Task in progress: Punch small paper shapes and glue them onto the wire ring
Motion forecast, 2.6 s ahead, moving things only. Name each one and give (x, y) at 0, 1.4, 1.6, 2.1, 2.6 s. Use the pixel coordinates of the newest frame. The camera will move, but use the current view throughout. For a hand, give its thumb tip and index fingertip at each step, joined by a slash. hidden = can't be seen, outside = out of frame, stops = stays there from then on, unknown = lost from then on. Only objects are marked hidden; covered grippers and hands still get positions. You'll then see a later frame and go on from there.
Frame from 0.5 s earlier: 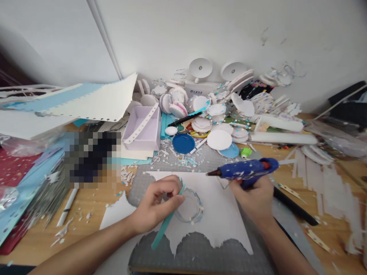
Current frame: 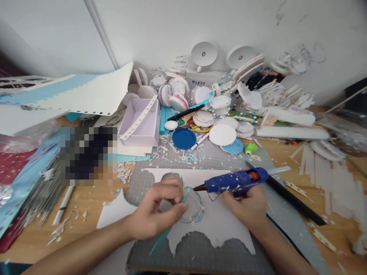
blue hot glue gun: (236, 182) (234, 182) (235, 181) (311, 164) (300, 168)
teal paper strip: (169, 225) (167, 226) (169, 226) (173, 221) (173, 218)
left hand: (186, 204)/(171, 212) (185, 202)/(170, 211) (186, 204)/(171, 213) (183, 193)/(178, 210) (179, 187)/(179, 204)
right hand: (226, 185)/(233, 196) (222, 184)/(226, 179) (222, 183)/(227, 181) (293, 172)/(302, 172) (290, 194)/(307, 197)

